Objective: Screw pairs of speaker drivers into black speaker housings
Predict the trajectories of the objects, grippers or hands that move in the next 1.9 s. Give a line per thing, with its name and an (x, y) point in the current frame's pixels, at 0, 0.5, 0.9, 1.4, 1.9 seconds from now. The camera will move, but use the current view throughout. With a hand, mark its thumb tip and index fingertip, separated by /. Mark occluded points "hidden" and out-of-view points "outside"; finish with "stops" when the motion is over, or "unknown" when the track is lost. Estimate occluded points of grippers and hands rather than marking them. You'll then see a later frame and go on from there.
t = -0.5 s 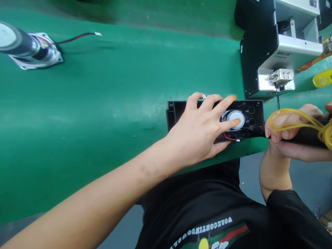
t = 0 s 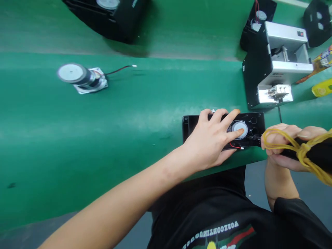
black electric screwdriver with yellow cord: (306, 150) outside outside outside outside
left hand: (233, 147)/(241, 131) (245, 144)/(237, 143) (241, 141)/(238, 143) (223, 130)/(233, 131) (228, 131)/(234, 130)
right hand: (275, 155)/(277, 146) outside outside outside outside

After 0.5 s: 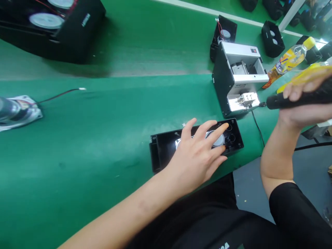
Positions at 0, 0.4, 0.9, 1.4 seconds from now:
black electric screwdriver with yellow cord: (303, 95) (302, 73) stops
left hand: (224, 155)/(217, 154) (218, 152)/(217, 155) (200, 145)/(212, 143) (205, 144)/(213, 142)
right hand: outside/(301, 96) outside/(286, 79) outside/(289, 81) outside/(283, 81)

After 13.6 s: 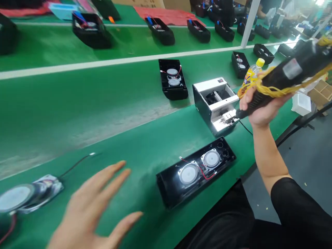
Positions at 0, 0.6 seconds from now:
black electric screwdriver with yellow cord: (280, 80) (267, 84)
left hand: (145, 210)/(140, 172) (180, 193)/(186, 176)
right hand: (294, 85)/(253, 93) (279, 93)/(243, 93)

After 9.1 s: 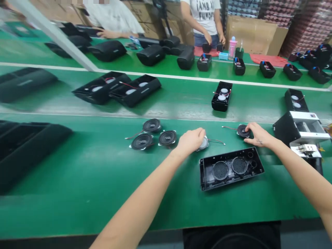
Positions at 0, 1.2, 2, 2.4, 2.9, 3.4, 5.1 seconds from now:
speaker driver with wire: (243, 131) (249, 127) (248, 157) (245, 161) (239, 162) stops
speaker driver with wire: (202, 142) (219, 163) (223, 165) (223, 166) (223, 165) (223, 166) (226, 163)
left hand: (207, 134)/(203, 131) (219, 169)/(220, 157) (219, 174)/(219, 164) (217, 177)/(217, 167) (221, 174)/(224, 171) (220, 175)/(224, 172) (233, 174)/(239, 162)
right hand: (242, 136)/(245, 131) (246, 129)/(245, 121) (253, 163)/(249, 152) (247, 170)/(245, 158) (242, 168)/(238, 161) (243, 168)/(238, 162) unknown

